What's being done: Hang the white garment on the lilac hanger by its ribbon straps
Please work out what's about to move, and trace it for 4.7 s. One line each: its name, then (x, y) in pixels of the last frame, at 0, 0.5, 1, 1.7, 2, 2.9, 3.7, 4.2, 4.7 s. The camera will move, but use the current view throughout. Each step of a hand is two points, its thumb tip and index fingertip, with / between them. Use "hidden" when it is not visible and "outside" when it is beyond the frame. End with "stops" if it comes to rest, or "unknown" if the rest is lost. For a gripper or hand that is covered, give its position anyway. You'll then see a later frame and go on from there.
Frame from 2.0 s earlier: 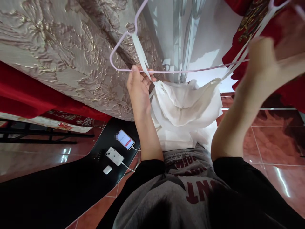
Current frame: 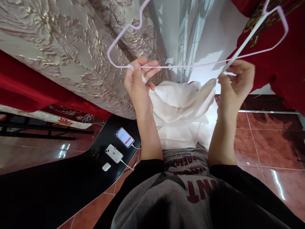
lilac hanger: (191, 66) (188, 69) (196, 71) (198, 70) (202, 70) (193, 70) (195, 72) (191, 65) (198, 73)
left hand: (135, 62)/(144, 62) (129, 64)/(140, 65) (126, 59)/(139, 65) (143, 66)/(155, 69) (130, 83)/(139, 71) (128, 66)/(140, 64) (127, 64)/(139, 70) (140, 68)/(154, 75) (143, 75)/(156, 83)
right hand: (221, 79)/(229, 68) (218, 76)/(225, 70) outside (208, 66)/(207, 68) (214, 65)/(214, 70) (200, 73)/(203, 76) (265, 18)/(262, 24) (198, 65)/(199, 66) (203, 76)/(202, 75)

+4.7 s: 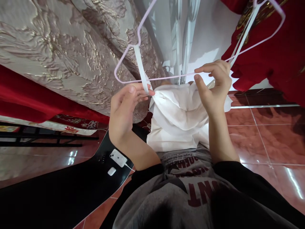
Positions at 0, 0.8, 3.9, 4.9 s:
lilac hanger: (191, 74) (176, 73) (173, 71) (187, 72)
left hand: (135, 82)/(150, 87) (130, 72)/(136, 71) (124, 71)/(133, 73) (129, 71)/(136, 73)
right hand: (196, 77)/(195, 75) (191, 87)/(188, 74) unknown

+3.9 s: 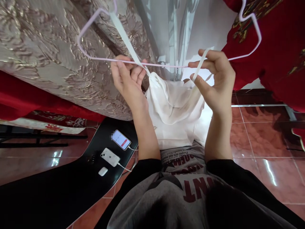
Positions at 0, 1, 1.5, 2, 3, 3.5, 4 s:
lilac hanger: (172, 66) (186, 68) (182, 68) (194, 63) (187, 63) (194, 67) (199, 62)
white garment with ribbon straps: (175, 111) (182, 112) (179, 112) (179, 112) (173, 113) (177, 112) (182, 113)
left hand: (117, 62)/(127, 65) (122, 64)/(130, 66) (116, 63)/(127, 64) (133, 65)/(143, 67) (114, 62)/(119, 62) (113, 62)/(124, 64) (122, 63)/(132, 64)

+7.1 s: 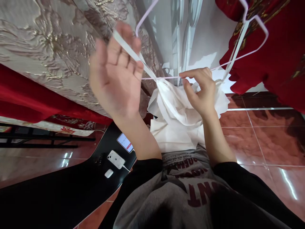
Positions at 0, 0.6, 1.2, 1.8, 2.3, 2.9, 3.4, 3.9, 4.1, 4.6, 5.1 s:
lilac hanger: (183, 76) (185, 73) (180, 75) (192, 75) (190, 73) (194, 72) (197, 73) (186, 75) (180, 73) (184, 76) (190, 71)
white garment with ribbon straps: (177, 114) (179, 117) (178, 117) (184, 114) (187, 115) (178, 117) (180, 115) (177, 116) (179, 116) (184, 115) (184, 116)
left hand: (104, 48)/(131, 36) (130, 68)/(144, 70) (127, 70)/(142, 72) (129, 66)/(145, 72) (127, 66)/(144, 72) (116, 88)/(109, 73) unknown
right hand: (186, 81)/(180, 78) (210, 81)/(213, 64) (220, 74)/(214, 78) unknown

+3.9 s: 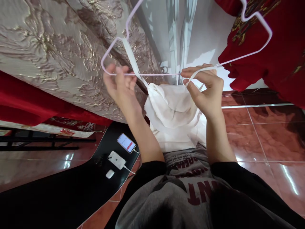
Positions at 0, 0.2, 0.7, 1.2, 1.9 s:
lilac hanger: (183, 73) (177, 71) (182, 74) (187, 69) (176, 76)
white garment with ribbon straps: (175, 116) (177, 115) (182, 114) (182, 115) (175, 116)
left hand: (114, 69)/(118, 65) (125, 70)/(129, 70) (121, 70)/(126, 70) (128, 70)/(132, 70) (88, 59)/(103, 39)
right hand: (185, 83)/(180, 77) (189, 80)/(189, 74) (247, 37)/(249, 25) (193, 62)/(187, 57) (183, 80)/(178, 77)

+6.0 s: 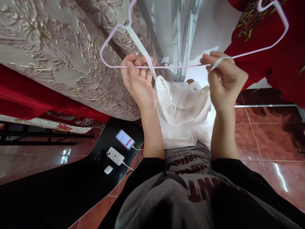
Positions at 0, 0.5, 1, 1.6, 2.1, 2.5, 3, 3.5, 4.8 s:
lilac hanger: (191, 66) (184, 70) (196, 66) (191, 69) (190, 69) (188, 65) (185, 70) (199, 67) (189, 67)
left hand: (127, 63)/(132, 58) (123, 55)/(130, 61) (129, 60)/(138, 60) (135, 74)/(148, 82) outside/(105, 10) (133, 60)/(145, 61) (136, 61)/(143, 65) (143, 65)/(150, 65) (119, 59)/(127, 60)
right hand: (212, 68)/(208, 56) (262, 35)/(272, 16) (203, 58)/(199, 47) (194, 70)/(190, 71) (191, 77)/(185, 71) (223, 73)/(232, 53) (235, 55)/(228, 63) unknown

